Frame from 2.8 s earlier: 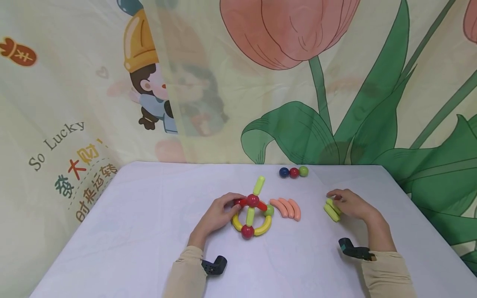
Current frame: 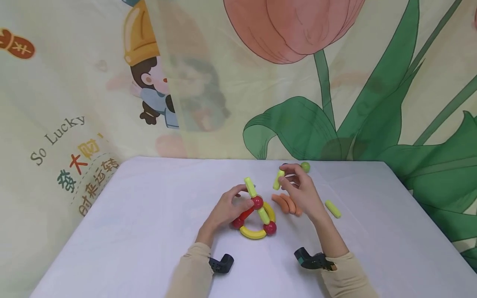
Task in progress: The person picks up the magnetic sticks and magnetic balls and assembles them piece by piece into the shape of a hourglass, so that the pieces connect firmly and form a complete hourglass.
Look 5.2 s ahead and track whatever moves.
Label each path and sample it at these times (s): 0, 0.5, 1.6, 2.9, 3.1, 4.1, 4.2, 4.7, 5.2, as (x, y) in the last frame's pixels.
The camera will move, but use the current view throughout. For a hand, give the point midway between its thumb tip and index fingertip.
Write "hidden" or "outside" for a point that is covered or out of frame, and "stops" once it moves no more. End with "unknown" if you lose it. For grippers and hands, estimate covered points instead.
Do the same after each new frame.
light green magnetic stick: (279, 180) (269, 183) (261, 186) stops
left hand: (253, 196) (265, 204) stops
right hand: (279, 174) (269, 177) (260, 181) (279, 181) (284, 180) (299, 173) (300, 172) (303, 168) (303, 170)

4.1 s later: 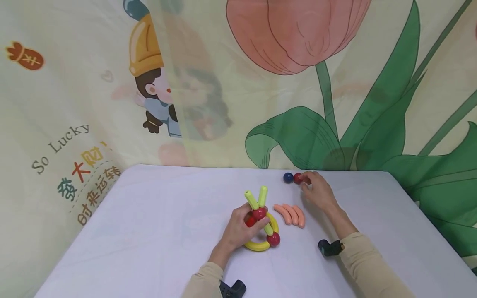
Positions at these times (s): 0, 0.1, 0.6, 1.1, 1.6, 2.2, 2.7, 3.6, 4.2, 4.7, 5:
green magnetic ball: (307, 179) (307, 179) (308, 177) (309, 180) (312, 180) (312, 178) (304, 174) (285, 175) (274, 176) (259, 178) (249, 183)
right hand: (302, 182) (302, 181) (306, 177) (306, 179) (309, 180) (311, 176) (303, 170) (285, 174) (273, 175) (258, 179) (248, 184)

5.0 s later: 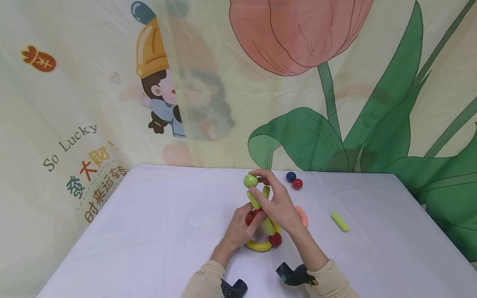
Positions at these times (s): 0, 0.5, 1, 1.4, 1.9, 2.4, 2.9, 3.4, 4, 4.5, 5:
red magnetic ball: (297, 184) (297, 184) (297, 184) (297, 184) (297, 184) (297, 184) (298, 186) (299, 188) (290, 180) (281, 178) (275, 177)
right hand: (250, 183) (246, 186) (259, 177) (275, 173) (287, 175) (294, 181) (298, 187) (298, 185) (291, 177) (281, 175) (275, 176)

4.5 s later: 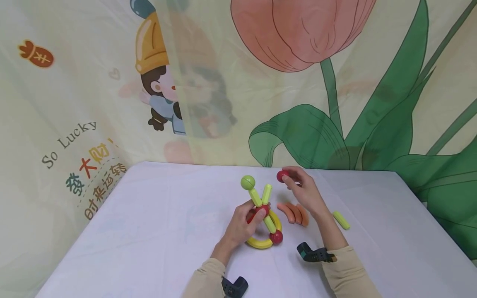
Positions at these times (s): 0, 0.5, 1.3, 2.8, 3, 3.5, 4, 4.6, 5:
red magnetic ball: (282, 176) (277, 175) (272, 178) stops
right hand: (282, 173) (276, 174) (271, 176) (275, 174) (276, 178) (278, 194) (278, 206) (279, 208) (278, 199)

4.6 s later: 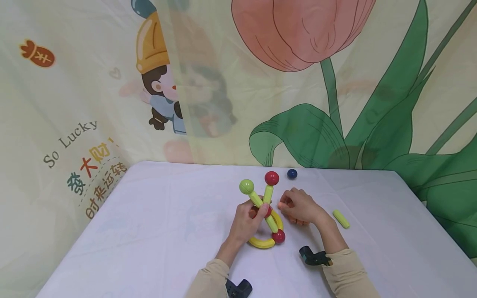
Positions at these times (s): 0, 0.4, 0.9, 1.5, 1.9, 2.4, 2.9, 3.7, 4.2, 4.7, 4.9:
pink curved magnetic stick: (286, 209) (286, 203) (288, 188) (287, 178) (286, 172) (284, 167) (278, 162) (264, 162) (258, 167) (258, 173) (258, 174)
right hand: (279, 207) (278, 198) (283, 180) (285, 171) (285, 166) (283, 160) (276, 156) (259, 158) (253, 165) (256, 170) (258, 173)

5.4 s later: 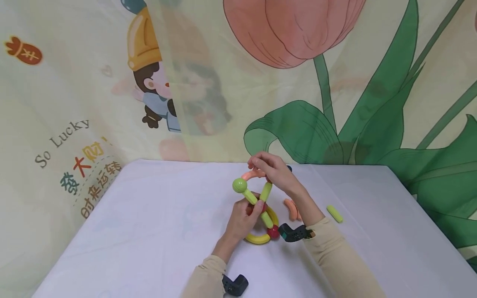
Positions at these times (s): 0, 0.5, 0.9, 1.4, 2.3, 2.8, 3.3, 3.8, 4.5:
red magnetic ball: hidden hidden (268, 175) (264, 172) (262, 171) (262, 171) (259, 171) (259, 171) (264, 171)
pink curved magnetic stick: (253, 174) (249, 175) (249, 174) (245, 174) (244, 174) (244, 174) (241, 174) (241, 174) (247, 173)
light green magnetic stick: (335, 214) (335, 214) (335, 214) (335, 214) (335, 214) (336, 213) (333, 211) (323, 202) (304, 192)
left hand: (263, 203) (266, 204) (266, 205) (266, 202) (261, 203) (260, 202) (257, 200) (253, 190) (264, 193)
right hand: (250, 164) (250, 157) (272, 159) (304, 181) (330, 204) (326, 209) (326, 206) (317, 196) (300, 187)

